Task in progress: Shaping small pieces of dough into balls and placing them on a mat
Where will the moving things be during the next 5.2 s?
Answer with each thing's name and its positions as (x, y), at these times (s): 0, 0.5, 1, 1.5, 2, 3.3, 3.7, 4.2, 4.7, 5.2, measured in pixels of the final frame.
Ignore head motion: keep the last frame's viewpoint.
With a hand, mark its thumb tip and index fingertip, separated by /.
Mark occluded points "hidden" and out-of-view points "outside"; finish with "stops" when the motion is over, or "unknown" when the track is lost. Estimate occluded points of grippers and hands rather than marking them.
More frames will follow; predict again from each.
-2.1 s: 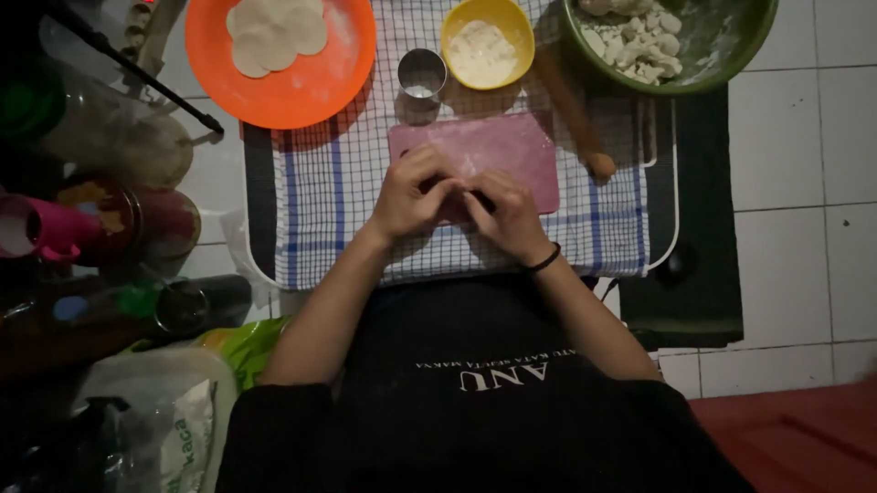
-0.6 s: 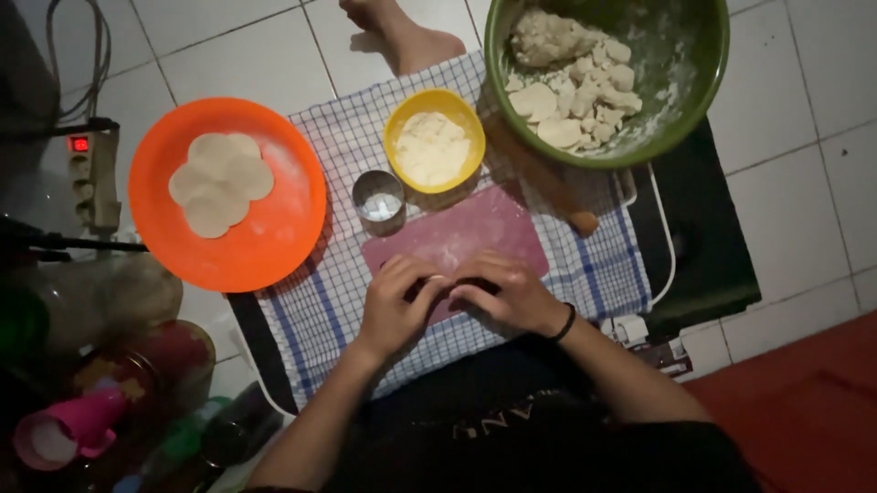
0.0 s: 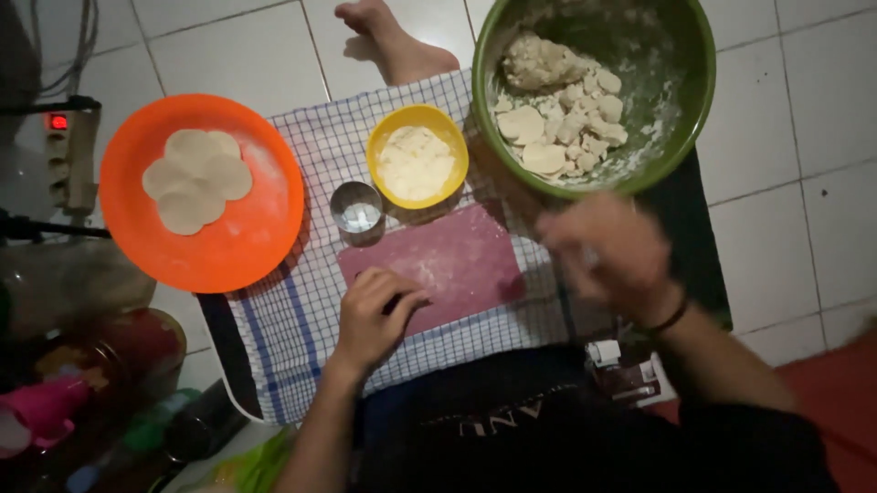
large dough lump: (543, 63) (543, 63) (543, 63) (513, 70) (518, 77) (534, 99) (534, 98) (532, 84) (519, 109) (532, 101)
left hand: (430, 292)/(422, 294) (430, 298)/(423, 296) (431, 297)/(424, 296) (431, 299)/(423, 300) (428, 309)/(419, 308) (426, 308)/(419, 308) (426, 310)/(421, 311) (427, 306)/(418, 291) (452, 288)/(451, 281) (532, 131)/(551, 101)
right hand: (543, 229)/(539, 232) (608, 106)/(605, 71) (548, 99)/(541, 31) (530, 79)/(529, 80) (545, 115)/(548, 77) (592, 91)/(586, 78) (591, 104)/(567, 85) (583, 75)/(576, 62) (567, 120)/(555, 88) (551, 119)/(539, 101)

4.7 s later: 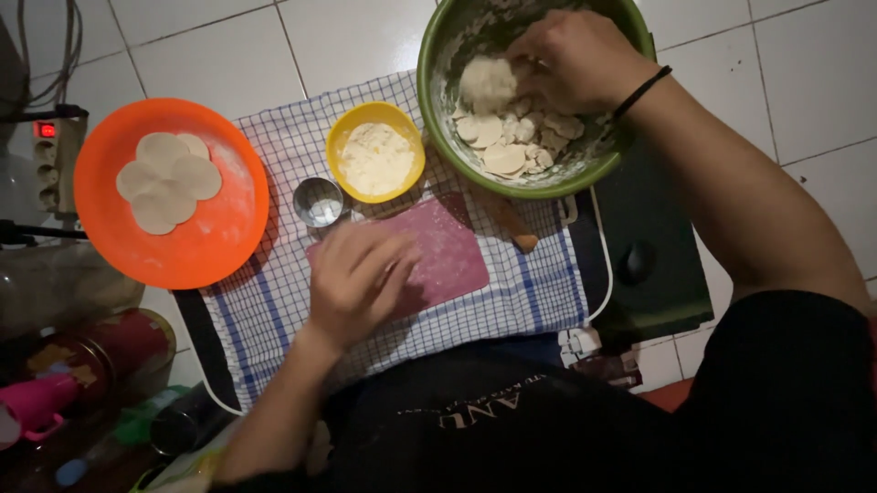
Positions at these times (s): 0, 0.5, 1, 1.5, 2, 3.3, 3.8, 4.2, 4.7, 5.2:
large dough lump: (488, 84) (500, 73) (514, 60) (511, 51) (520, 59) (512, 43) (513, 65) (502, 69) (508, 67) hidden
left hand: (413, 251)/(412, 243) (488, 94)/(504, 62) (497, 83)/(494, 62) (498, 95)/(488, 61) (515, 87)/(507, 69) (502, 68)/(483, 52) (494, 82)/(487, 75) (490, 75)/(488, 71) (510, 82)/(488, 75) (502, 52)/(503, 49)
right hand: (529, 86)/(515, 55) (514, 86)/(501, 69) (540, 77)/(518, 43) (535, 63)/(529, 43) (527, 64)/(529, 52) (560, 22)/(552, 21) (531, 35)/(523, 26) (516, 63)/(510, 51) (528, 35)/(523, 34) (548, 44)/(551, 38)

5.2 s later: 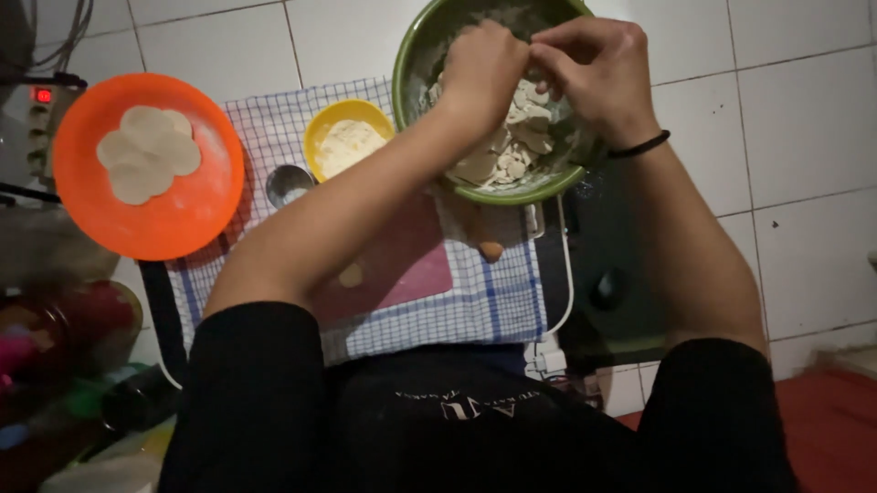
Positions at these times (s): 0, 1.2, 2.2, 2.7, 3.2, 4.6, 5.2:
small flat dough piece: (351, 275) (351, 275) (348, 252) (348, 261) stops
left hand: (494, 62)/(496, 59) (415, 152)/(410, 144) (359, 270)/(345, 234) (358, 272)/(346, 251) (349, 265)/(341, 250) stops
right hand: (533, 52)/(536, 47) (509, 110)/(504, 86) (364, 239)/(360, 221) (383, 227)/(372, 225) (392, 236)/(386, 242) (408, 224)/(392, 228) (384, 234)/(372, 203)

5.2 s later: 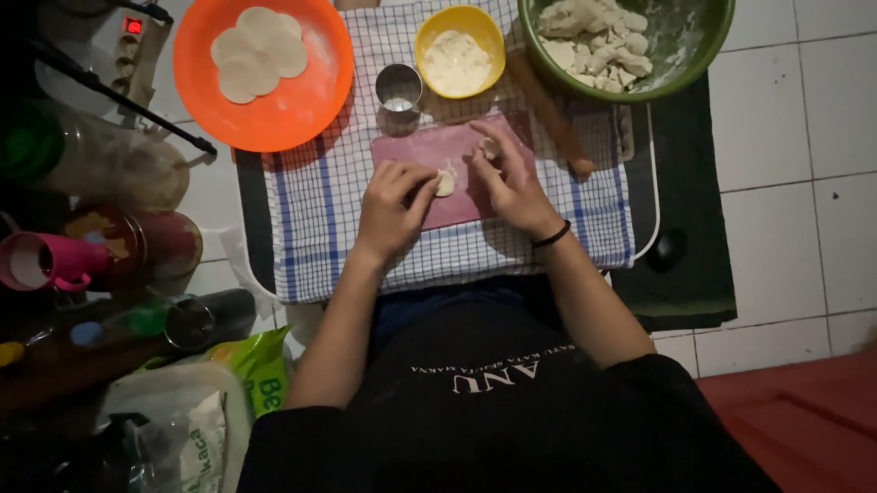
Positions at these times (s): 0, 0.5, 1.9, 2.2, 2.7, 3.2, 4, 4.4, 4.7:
small dough scrap: (488, 147) hidden (480, 152) (480, 154) (481, 141) (471, 162) (473, 152) (471, 173) (471, 179)
right hand: (478, 160)/(472, 128) (446, 168)/(449, 161) (453, 161)/(466, 161) (451, 166)/(464, 160) (441, 173)/(462, 142) (456, 176)/(455, 157) (475, 154)/(464, 154) (468, 172)/(475, 172) (470, 174)/(474, 169)

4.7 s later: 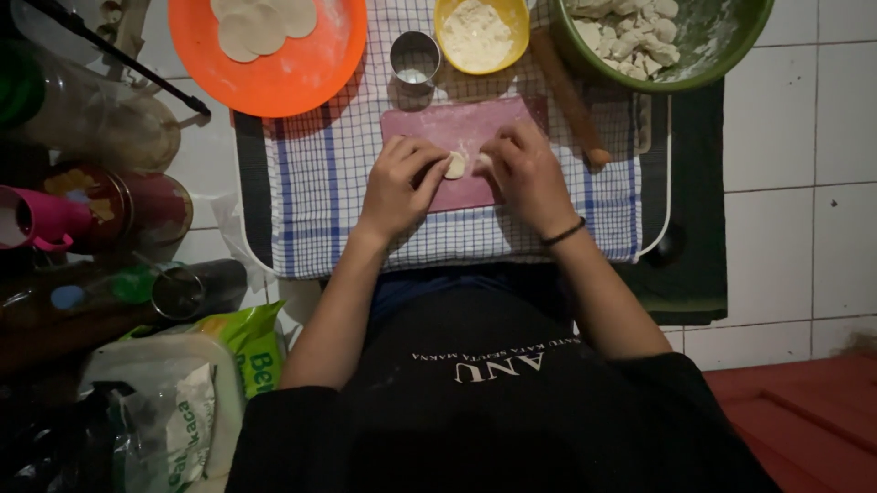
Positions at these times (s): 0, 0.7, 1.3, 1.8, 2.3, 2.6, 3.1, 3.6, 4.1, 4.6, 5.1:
small flat dough piece: (455, 164) (471, 166) (473, 165) (458, 159) (457, 166) (458, 166) (457, 158) (458, 161) (459, 156) stops
left hand: (449, 162)/(449, 159) (480, 177)/(479, 160) (464, 176)/(468, 163) (453, 160)/(453, 155) (458, 170)/(459, 167) (465, 170)/(457, 165) (465, 173)/(456, 161) (463, 175)/(456, 161) (463, 168)/(455, 156) stops
right hand: (481, 156)/(486, 151) (480, 160)/(482, 164) (480, 164)/(486, 160) (472, 158)/(468, 163) (479, 144)/(490, 167) (474, 148)/(480, 152) (488, 137)/(497, 162) (476, 148)/(481, 141) (478, 145)/(480, 148) (479, 150)/(481, 158) (478, 152)/(477, 158)

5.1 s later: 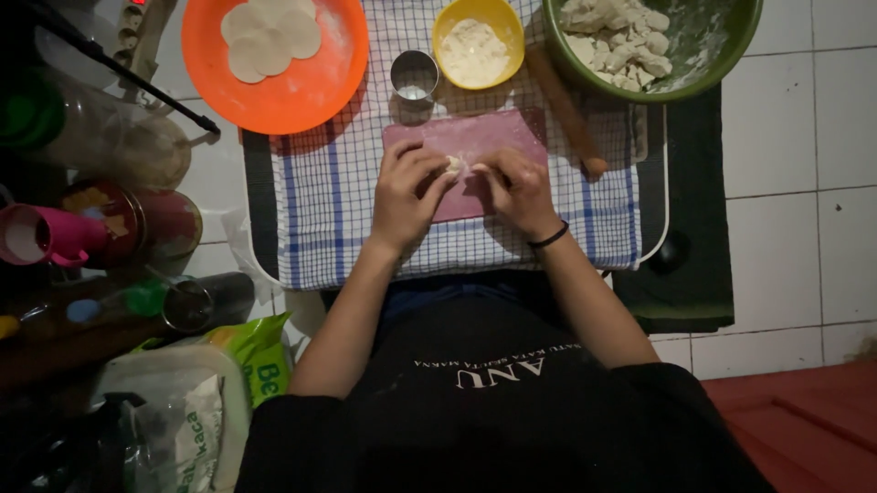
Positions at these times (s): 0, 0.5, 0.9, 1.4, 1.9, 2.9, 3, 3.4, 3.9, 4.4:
small flat dough piece: (454, 164) (453, 163) (451, 162) (444, 164) (448, 161) (446, 162) (447, 164) (424, 156) (455, 164) (466, 150)
left hand: (458, 175)/(450, 163) (459, 174)/(450, 160) (455, 174)/(448, 159) (462, 175)/(433, 143) (453, 167)/(422, 175) (467, 180)/(440, 151) (462, 177)/(440, 157) (421, 165)/(422, 151) (452, 172)/(450, 163) (471, 153)/(463, 144)
right hand: (478, 162)/(477, 168) (484, 155)/(478, 156) (473, 167)/(479, 167) (470, 171)/(481, 171) (468, 168)/(481, 168) (482, 161)/(475, 158) (493, 153)/(494, 158) (525, 132)/(515, 127) (521, 137)/(515, 132) (520, 138)/(512, 136)

